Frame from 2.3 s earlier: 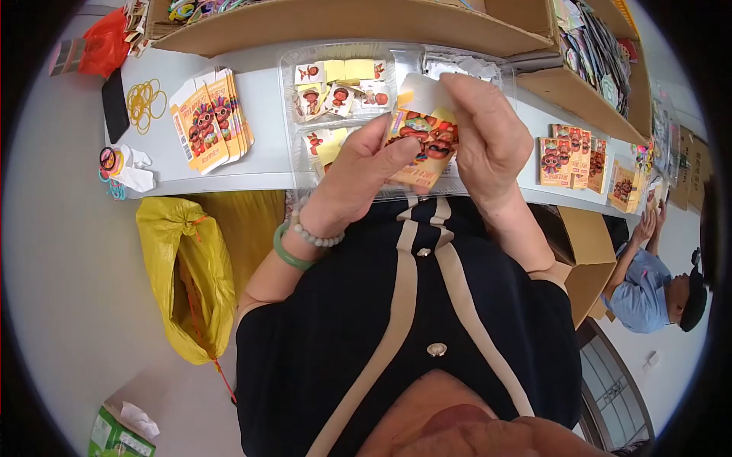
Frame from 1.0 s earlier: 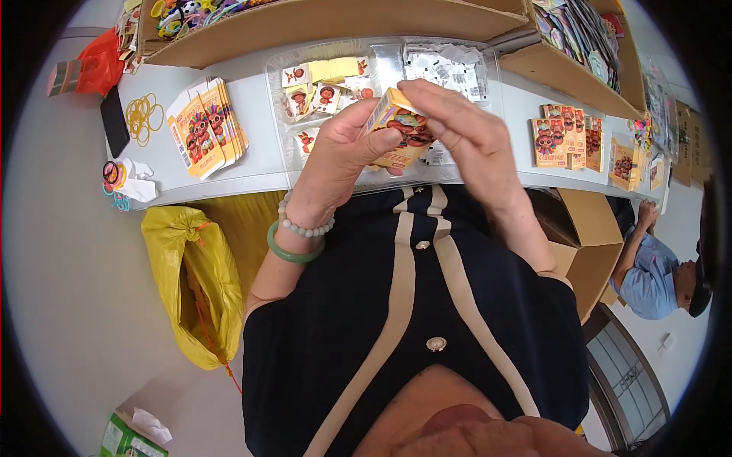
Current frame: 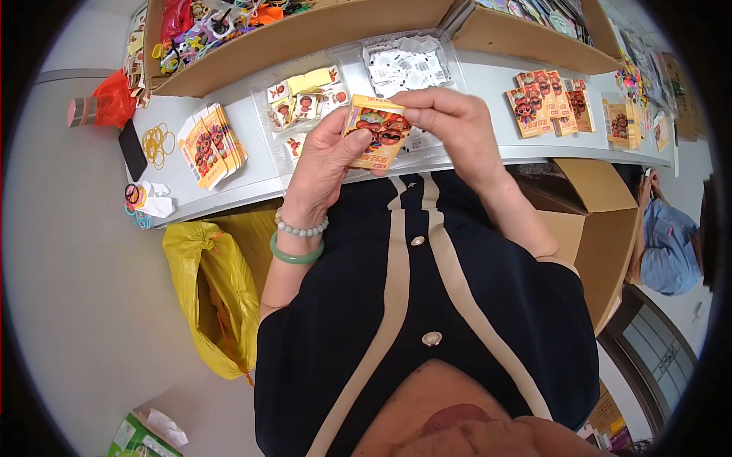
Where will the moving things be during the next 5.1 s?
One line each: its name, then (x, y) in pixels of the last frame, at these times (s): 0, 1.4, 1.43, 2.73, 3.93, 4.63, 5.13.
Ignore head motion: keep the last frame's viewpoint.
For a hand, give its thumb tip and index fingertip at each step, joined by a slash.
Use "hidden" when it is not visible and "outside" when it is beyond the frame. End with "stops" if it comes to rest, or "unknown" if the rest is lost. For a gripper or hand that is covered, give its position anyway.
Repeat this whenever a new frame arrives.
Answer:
orange cartoon box: (376, 134) (530, 110) (532, 110) (508, 113) (510, 108) (500, 102) (619, 284)
orange cartoon box: (528, 111) (528, 111) (528, 111) (500, 95) (496, 85) (491, 83) (619, 269)
orange cartoon box: (538, 88) (538, 88) (538, 88) (499, 86) (490, 72) (488, 71) (618, 251)
left hand: (367, 132)/(377, 111) (395, 146)/(403, 129) (395, 147)/(403, 130) (421, 164)/(433, 141) (466, 90)/(467, 78) (465, 80)/(462, 60) (577, 229)/(592, 212)
right hand: (411, 118)/(395, 108) (521, 127)/(541, 111) (522, 127)/(544, 110) (488, 127)/(516, 79) (484, 98)/(516, 72) (475, 98)/(498, 70) (601, 266)/(613, 246)

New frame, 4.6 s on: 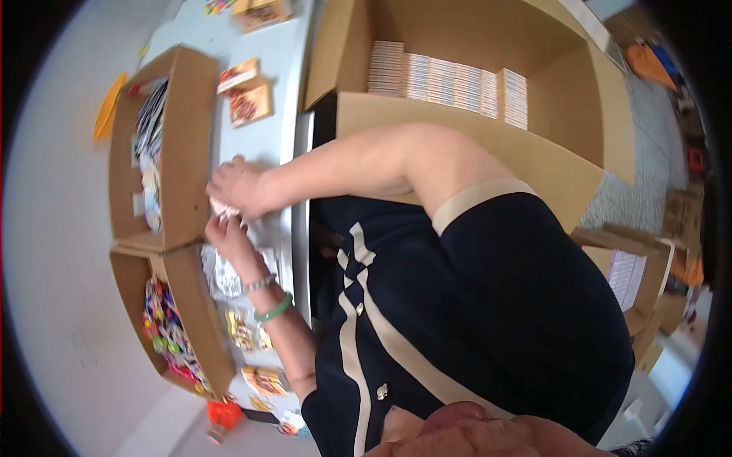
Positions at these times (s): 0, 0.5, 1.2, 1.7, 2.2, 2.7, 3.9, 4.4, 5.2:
orange cartoon box: (230, 213) (429, 17) (424, 108) (409, 109) (376, 113) (373, 119) (375, 114) stops
orange cartoon box: (224, 206) (410, 12) (422, 105) (408, 107) (374, 111) (372, 115) (376, 108) stops
orange cartoon box: (220, 199) (412, 1) (423, 99) (408, 102) (374, 105) (373, 109) (377, 103) stops
left hand: (232, 214)/(219, 211) (328, 132)/(309, 102) (294, 166)/(272, 130) (298, 166)/(274, 131) stops
right hand: (243, 210)/(218, 189) (417, 41)/(401, 8) (428, 131)/(418, 101) (425, 133)/(403, 109) (387, 137)/(375, 110) (386, 136)/(370, 109) (413, 139)/(415, 138) (374, 133)/(388, 138) (413, 154)/(408, 152)

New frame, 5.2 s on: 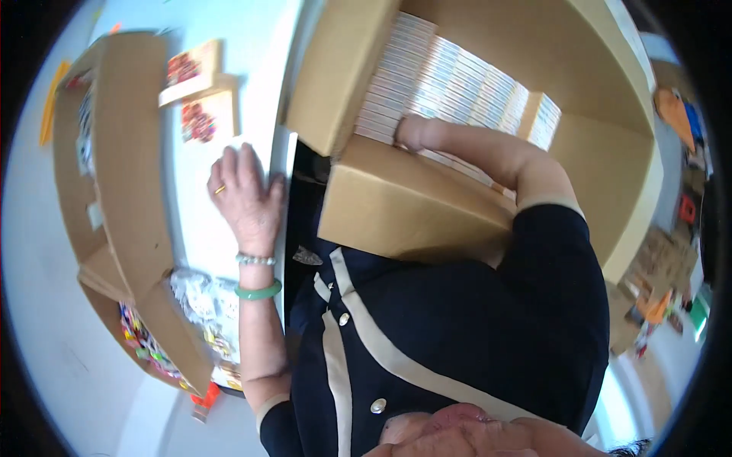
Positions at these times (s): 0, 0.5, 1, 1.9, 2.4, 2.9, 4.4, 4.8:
orange cartoon box: (208, 118) (208, 118) (208, 118) (222, 149) (197, 156) (519, 96) (415, 148) (415, 148)
orange cartoon box: (197, 89) (197, 89) (191, 57) (197, 141) (184, 142) (523, 82) (419, 129) (419, 129)
orange cartoon box: (193, 64) (193, 64) (198, 61) (211, 144) (191, 149) (520, 87) (417, 139) (414, 138)
left hand: (275, 180)/(247, 145) (286, 167)/(254, 140) (281, 151)/(234, 128) (247, 157)/(224, 152) (230, 168)/(216, 158) (220, 171)/(208, 159) (215, 180)/(203, 161) (217, 177)/(202, 161)
right hand: (409, 150)/(403, 145) (344, 37)/(350, 27) (200, 55)/(214, 41) (200, 142)/(213, 124) (211, 152)/(191, 123) (538, 96)/(530, 44) (417, 135)/(429, 123) (419, 142)/(425, 129)

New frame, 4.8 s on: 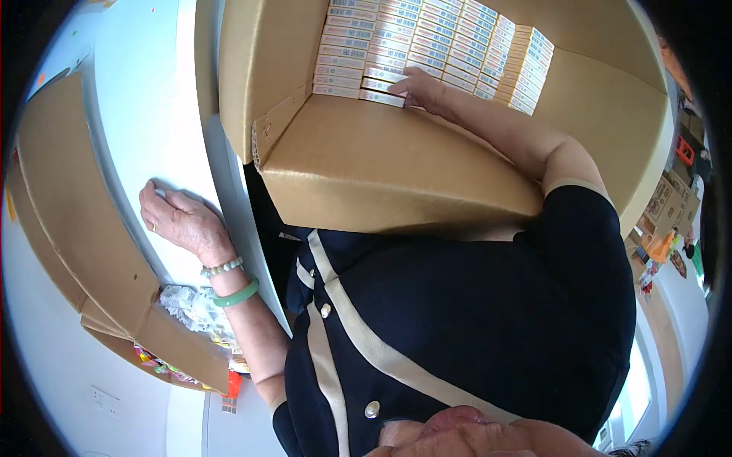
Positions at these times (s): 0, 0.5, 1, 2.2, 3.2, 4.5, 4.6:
orange cartoon box blank: hidden hidden hidden (258, 375) (290, 386) stops
left hand: (169, 192)/(150, 180) (167, 190)/(150, 177) (169, 176)/(151, 166) (258, 353)/(261, 366) (285, 372)/(268, 345) (274, 393)/(251, 359) (277, 392)/(255, 358)
right hand: (389, 89)/(394, 73) (386, 93)/(393, 99) (472, 18)/(470, 17) (240, 344)/(236, 346) (286, 365)/(269, 379) (273, 370)/(266, 385) (275, 370)/(266, 380)

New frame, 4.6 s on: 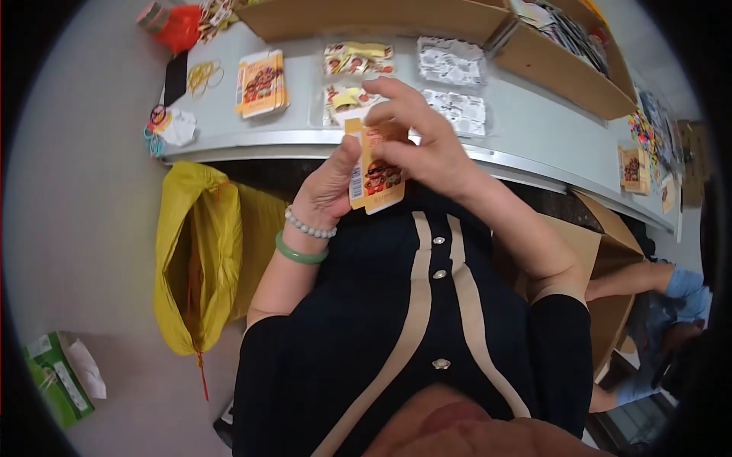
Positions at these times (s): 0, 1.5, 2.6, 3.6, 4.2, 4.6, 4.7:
orange cartoon box blank: (377, 167) (374, 184) (413, 194) (402, 188) (401, 191) (399, 193) (395, 191)
left hand: (337, 134)/(391, 123) (364, 156)/(371, 149) (404, 187)/(411, 176) (401, 165)/(402, 135) (399, 169)/(401, 136) (397, 171)/(402, 142) (392, 171)/(399, 142)
right hand: (382, 150)/(368, 127) (398, 174)/(388, 163) (430, 188)/(429, 187) (415, 165)/(412, 157) (421, 164)/(420, 157) (419, 167)/(417, 154) (417, 168)/(413, 154)

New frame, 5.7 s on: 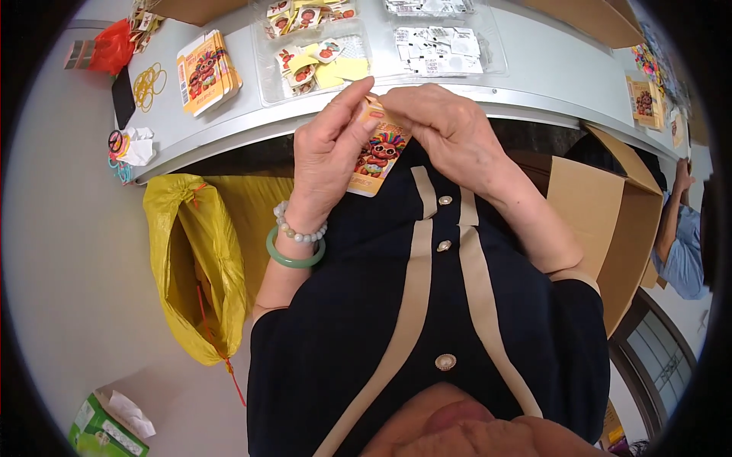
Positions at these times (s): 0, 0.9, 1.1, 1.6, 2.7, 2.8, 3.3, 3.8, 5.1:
orange cartoon box blank: (377, 151) (394, 137) (383, 115) (394, 95) outside outside outside outside (406, 21)
left hand: (371, 121)/(366, 86) (373, 90)/(375, 73) (357, 67)/(356, 52) (381, 67)/(355, 12) outside outside outside outside (398, 7)/outside
right hand: (404, 115)/(389, 97) (420, 106)/(398, 84) (445, 85)/(414, 53) (449, 88)/(422, 50) outside outside (545, 2)/outside outside outside

